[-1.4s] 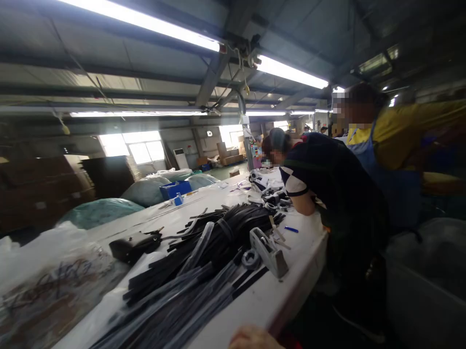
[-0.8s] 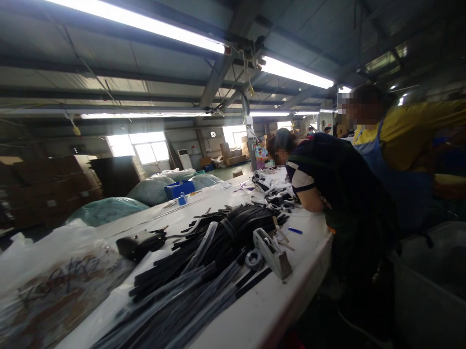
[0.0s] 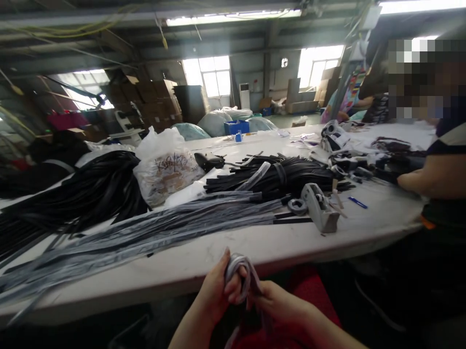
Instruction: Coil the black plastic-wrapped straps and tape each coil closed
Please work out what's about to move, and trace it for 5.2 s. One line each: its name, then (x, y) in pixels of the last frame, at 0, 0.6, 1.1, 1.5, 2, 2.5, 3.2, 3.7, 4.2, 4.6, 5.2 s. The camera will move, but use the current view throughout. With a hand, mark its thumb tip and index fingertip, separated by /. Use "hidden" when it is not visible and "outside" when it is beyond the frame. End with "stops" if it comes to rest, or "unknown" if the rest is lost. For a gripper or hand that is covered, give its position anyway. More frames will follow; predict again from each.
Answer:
black plastic-wrapped strap: (240, 274) (251, 261) (256, 277) (257, 286) (245, 281) (249, 276) (243, 277) (234, 287) (221, 271) (233, 293) (245, 274)
left hand: (229, 247)/(248, 272) (247, 267)/(245, 266) (252, 273)/(254, 305) (252, 276)/(258, 315) (240, 253)/(252, 274) (239, 254)/(253, 267) (230, 250)/(243, 264) (232, 273)/(233, 281) (228, 273)/(232, 280) (235, 279)/(239, 301) (224, 276)/(239, 294)
right hand: (246, 293)/(242, 303) (269, 267)/(261, 280) (280, 249)/(275, 251) (279, 263)/(270, 253) (255, 267)/(247, 301) (255, 266)/(251, 290) (262, 276)/(256, 274) (248, 273)/(247, 272) (234, 295)/(225, 256) (242, 294)/(230, 287) (254, 263)/(249, 266)

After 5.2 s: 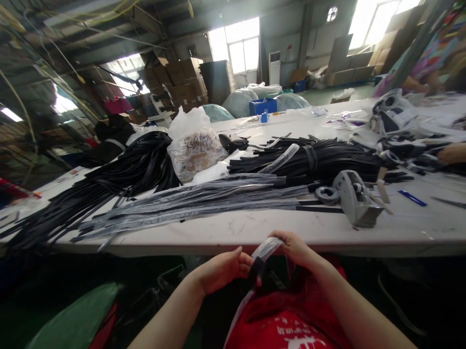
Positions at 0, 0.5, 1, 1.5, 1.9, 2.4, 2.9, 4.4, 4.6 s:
black plastic-wrapped strap: (264, 252) (254, 241) (262, 242) (257, 245) (251, 251) (236, 246) (260, 240) (241, 225) (253, 237)
left hand: (244, 250)/(257, 268) (215, 246)/(213, 267) (249, 238)/(256, 237) (256, 243)/(259, 264) (250, 239)/(255, 270) (227, 207)/(237, 207) (254, 227)/(267, 246) (251, 223)/(251, 215) (258, 241)/(261, 253)
right hand: (273, 245)/(268, 246) (276, 241)/(270, 242) (262, 245)/(259, 269) (261, 250)/(254, 241) (262, 254)/(256, 259) (239, 277)/(230, 288) (257, 247)/(257, 241) (250, 261)/(256, 265) (263, 230)/(265, 235)

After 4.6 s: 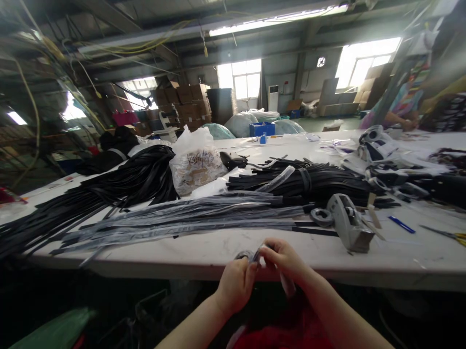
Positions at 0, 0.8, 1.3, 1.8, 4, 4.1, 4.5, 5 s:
black plastic-wrapped strap: (250, 257) (248, 257) (235, 229) (255, 283) hidden (284, 317) (276, 339) (275, 340)
piece of clear tape: hidden hidden hidden hidden (376, 221) (366, 223) (289, 326) (296, 340)
left hand: (255, 261)/(257, 275) (245, 239)/(258, 270) (238, 218)/(243, 225) (261, 270)/(254, 299) unknown
right hand: (260, 250)/(262, 255) (258, 245)/(259, 250) (252, 258)/(247, 272) (265, 281)/(268, 288) (389, 229)/(382, 230) (377, 237)/(372, 240) (300, 334)/(316, 343) (296, 344)/(308, 348)

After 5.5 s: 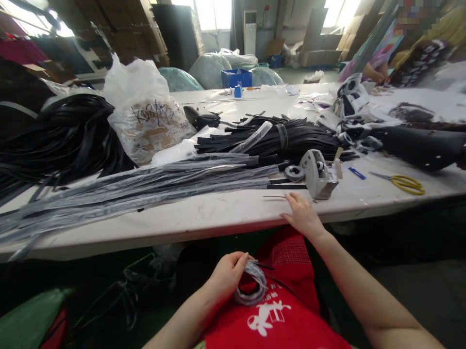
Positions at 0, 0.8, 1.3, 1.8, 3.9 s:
left hand: (250, 254)/(255, 265) (251, 268)/(254, 272) (252, 269)/(254, 283) (250, 273)/(250, 276) unknown
right hand: (282, 213)/(282, 206) (248, 264)/(249, 263) (248, 262)/(249, 266) (249, 256)/(249, 264) (331, 196)/(330, 203)

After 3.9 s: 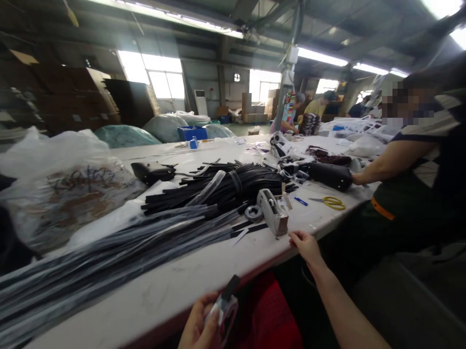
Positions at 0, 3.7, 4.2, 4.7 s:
black plastic-wrapped strap: hidden (125, 285) (168, 300) outside

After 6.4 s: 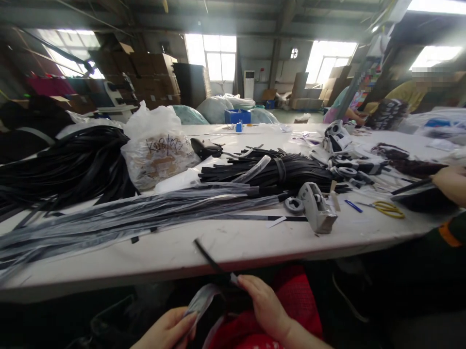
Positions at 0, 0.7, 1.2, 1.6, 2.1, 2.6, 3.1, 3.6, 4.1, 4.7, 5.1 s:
black plastic-wrapped strap: (211, 293) (229, 320) (222, 293) (207, 279) (236, 257) (208, 258) (192, 239) (230, 229) (215, 209) (223, 255) (216, 270)
right hand: (257, 286)/(241, 274) (242, 295)/(251, 303) (247, 277)/(257, 288) (213, 320)/(217, 342) (241, 246)/(246, 262) (217, 287)/(206, 311) (231, 245)/(231, 268) (243, 223)/(250, 230) (231, 222)/(231, 222) (233, 264)/(235, 260) (240, 268)/(247, 287)

